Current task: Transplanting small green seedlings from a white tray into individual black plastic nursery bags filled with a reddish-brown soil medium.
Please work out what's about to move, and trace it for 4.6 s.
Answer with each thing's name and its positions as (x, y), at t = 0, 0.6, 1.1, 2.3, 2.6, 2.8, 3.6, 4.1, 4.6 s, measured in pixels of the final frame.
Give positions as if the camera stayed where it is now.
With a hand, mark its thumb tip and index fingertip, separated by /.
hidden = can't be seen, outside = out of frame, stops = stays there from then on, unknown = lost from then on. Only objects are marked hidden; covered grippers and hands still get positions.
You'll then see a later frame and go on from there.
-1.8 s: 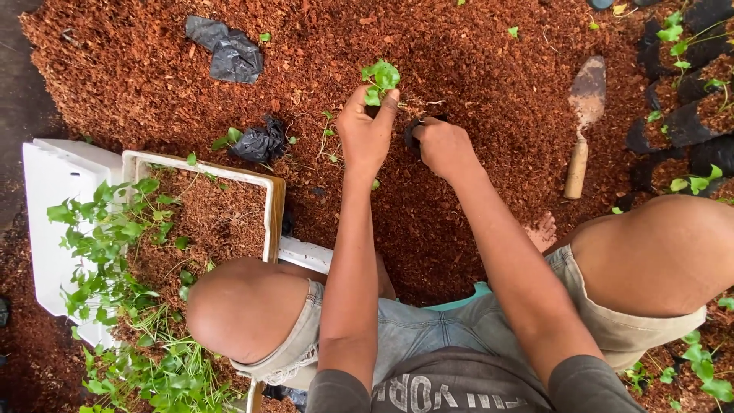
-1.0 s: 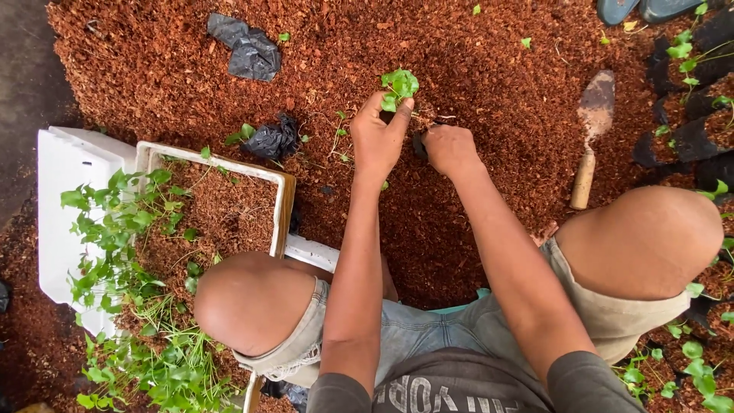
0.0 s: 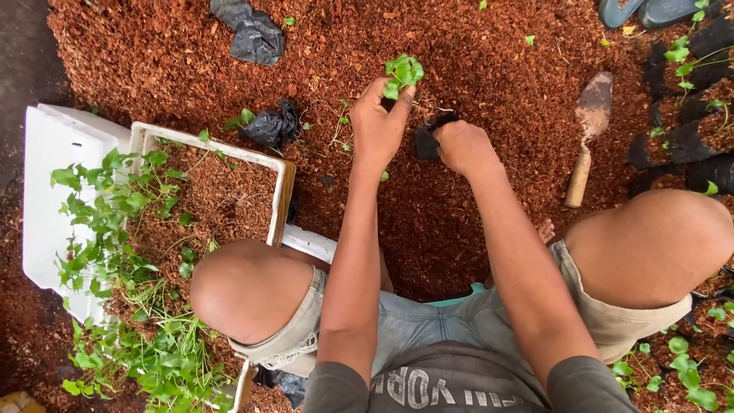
green leafy seedling: (403, 76) (397, 74) (403, 76) (437, 84) (439, 93) (448, 106) (450, 116) (445, 118) (446, 123)
black plastic nursery bag: (430, 135) (436, 132) (432, 133) (448, 138) (448, 138) (448, 137) (446, 144) stops
left hand: (411, 90)/(407, 91) (406, 88)/(405, 91) (409, 91)/(409, 92) (443, 109)/(438, 106) (435, 114)/(430, 112) (437, 121)/(432, 116) (436, 128)/(434, 126) (435, 131)/(435, 130) (436, 134)/(437, 136)
right hand: (450, 149)/(443, 150) (427, 164)/(432, 158) (429, 157)/(425, 140) (513, 124)/(500, 119) (481, 140)/(466, 126) (460, 153)/(450, 136) (470, 145)/(463, 140) (468, 151)/(456, 135) (461, 181)/(468, 150)

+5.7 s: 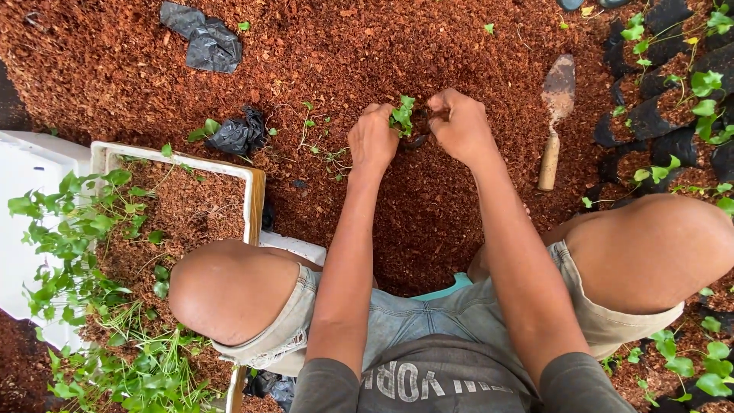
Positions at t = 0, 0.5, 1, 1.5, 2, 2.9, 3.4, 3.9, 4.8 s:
green leafy seedling: (403, 116) (408, 116) (414, 118) (424, 128) (427, 137) (428, 154) (411, 109) (401, 102) (413, 113)
black plastic nursery bag: (415, 132) (411, 133) (414, 136) (413, 119) (413, 122) (391, 121) (416, 132) (408, 131) (405, 134)
left hand: (395, 128)/(397, 124) (396, 129)/(401, 127) (400, 130)/(406, 127) (399, 137)/(413, 131) (412, 144)/(416, 142) (405, 150)/(410, 151) (403, 123)/(402, 123) (402, 121)/(395, 125) (399, 127)/(404, 119)
right hand: (438, 120)/(432, 106) (423, 145)/(421, 113) (422, 144)/(421, 110) (430, 122)/(432, 68) (436, 158)/(435, 137) (391, 113)/(383, 111) (422, 179)/(426, 150) (430, 122)/(425, 113) (402, 130)/(407, 115)

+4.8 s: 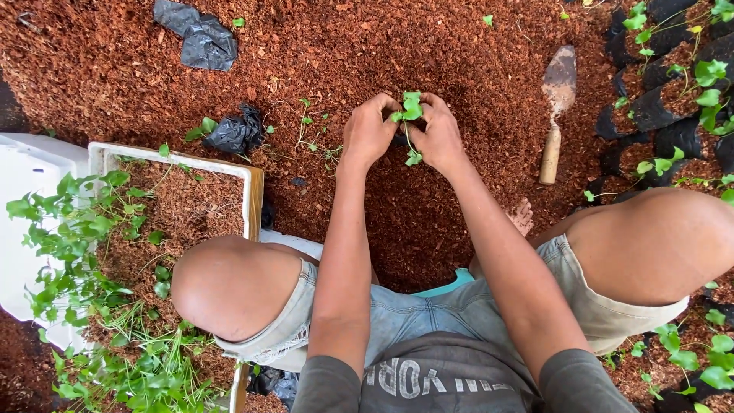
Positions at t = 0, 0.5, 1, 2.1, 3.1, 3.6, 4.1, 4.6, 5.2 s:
thin seedling with small leaves: (412, 149) (383, 110) (343, 111) (338, 108) stops
left hand: (396, 123)/(401, 115) (379, 105)/(383, 100) (308, 129)/(296, 111) (402, 133)/(392, 126) (401, 134)/(388, 127) (405, 137)/(399, 131) (382, 125)/(388, 122) (395, 135)/(402, 126) (393, 131)/(385, 118)
right hand: (400, 127)/(405, 111) (412, 125)/(413, 117) (408, 128)/(408, 117) (421, 134)/(423, 126) (421, 137)/(416, 138) (421, 138)/(420, 131) (420, 130)/(415, 112) (411, 129)/(408, 112) (407, 131)/(407, 116)

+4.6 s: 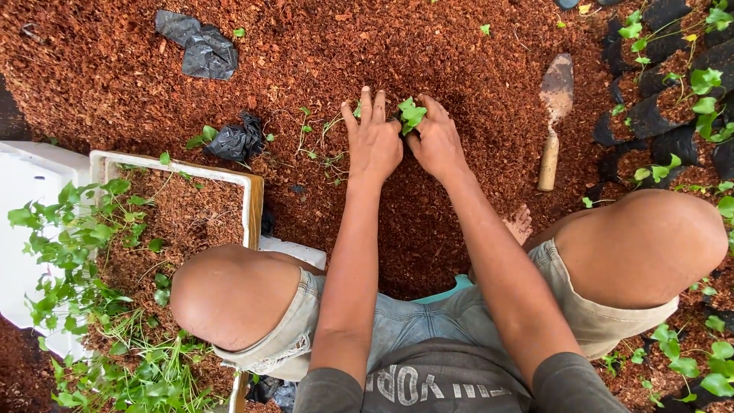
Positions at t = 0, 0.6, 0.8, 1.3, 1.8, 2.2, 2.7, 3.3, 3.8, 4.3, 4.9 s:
black plastic nursery bag: (404, 130) (401, 132) (396, 129) (400, 130) (399, 132) (401, 132) (402, 127) (405, 129) (408, 130) (413, 140) (416, 138)
left hand: (393, 142)/(400, 133) (392, 138)/(383, 125) (399, 136)/(376, 123) (400, 137)/(384, 129) (388, 135)/(380, 126) (388, 134)/(381, 124) (392, 136)/(389, 125) (400, 145)/(396, 140) (393, 139)/(387, 132) (408, 143)/(401, 132) (413, 125)/(406, 123)
right hand: (409, 136)/(406, 119) (405, 138)/(405, 123) (406, 137)/(407, 119) (408, 136)/(410, 113) (409, 137)/(410, 111) (408, 138)/(411, 110) (411, 139)/(410, 116) (414, 137)/(413, 116) (409, 135)/(412, 112) (436, 151)/(444, 141) (441, 158)/(440, 150)

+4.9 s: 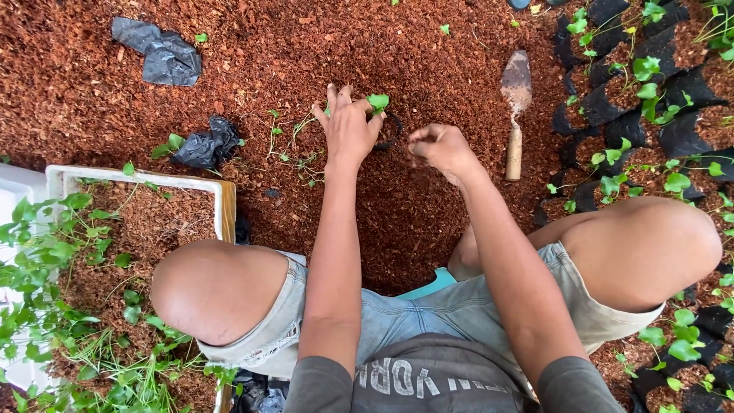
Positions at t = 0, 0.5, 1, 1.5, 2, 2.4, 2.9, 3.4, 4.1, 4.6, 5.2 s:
green leafy seedling: (377, 104) (377, 103) (378, 108) (391, 121) (381, 119) (373, 142) (379, 149) (372, 131) (377, 128) (377, 128) (383, 115)
black plastic nursery bag: (388, 132) (381, 134) (379, 130) (380, 133) (387, 141) (375, 126) (373, 132) (371, 124) (377, 136) (377, 132) (375, 130)
left hand: (384, 119)/(377, 118) (383, 117)/(380, 117) (369, 150)/(349, 121) (368, 133)/(364, 107) (379, 134)/(376, 124) (368, 141)/(366, 140) (376, 146)/(373, 143) (356, 142)/(354, 107) (361, 135)/(363, 120) (359, 139)/(360, 132) (369, 139)/(369, 132)
right hand: (413, 150)/(411, 142) (391, 149)/(378, 133) (403, 144)/(401, 104) (395, 151)/(400, 128) (400, 173)/(399, 154) (400, 123)/(400, 114) (389, 131)/(378, 124) (398, 127)/(389, 111) (392, 132)/(389, 115) (386, 140)/(384, 121) (384, 137)/(382, 127)

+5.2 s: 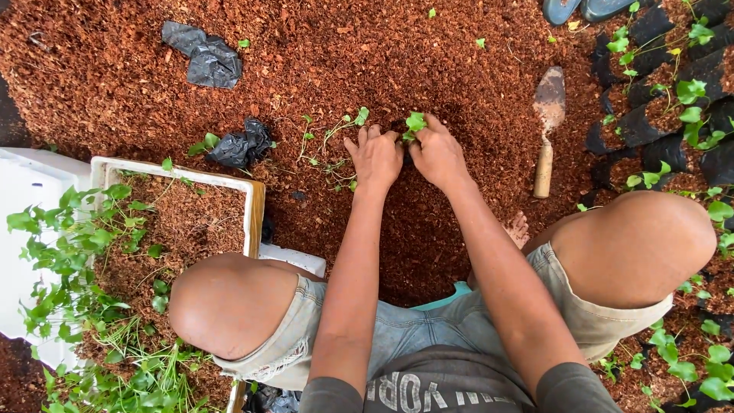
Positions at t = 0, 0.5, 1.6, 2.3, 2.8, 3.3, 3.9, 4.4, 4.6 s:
green leafy seedling: (414, 125) (411, 134) (408, 124) (407, 124) (409, 129) (410, 141) (403, 141) (394, 151) (400, 156)
left hand: (398, 148)/(399, 141) (397, 149)/(401, 140) (399, 140)/(401, 137) (409, 137)/(408, 135) (382, 152)/(372, 130) (401, 151)/(391, 113) (413, 142)/(396, 130) (401, 153)/(394, 144) (406, 152)/(399, 146)
right hand: (414, 147)/(412, 137) (417, 148)/(416, 133) (436, 183)/(436, 168) (416, 147)/(414, 138) (436, 150)/(425, 123) (411, 165)/(424, 143) (417, 176)/(425, 154) (425, 154)/(428, 140) (414, 149)/(407, 129)

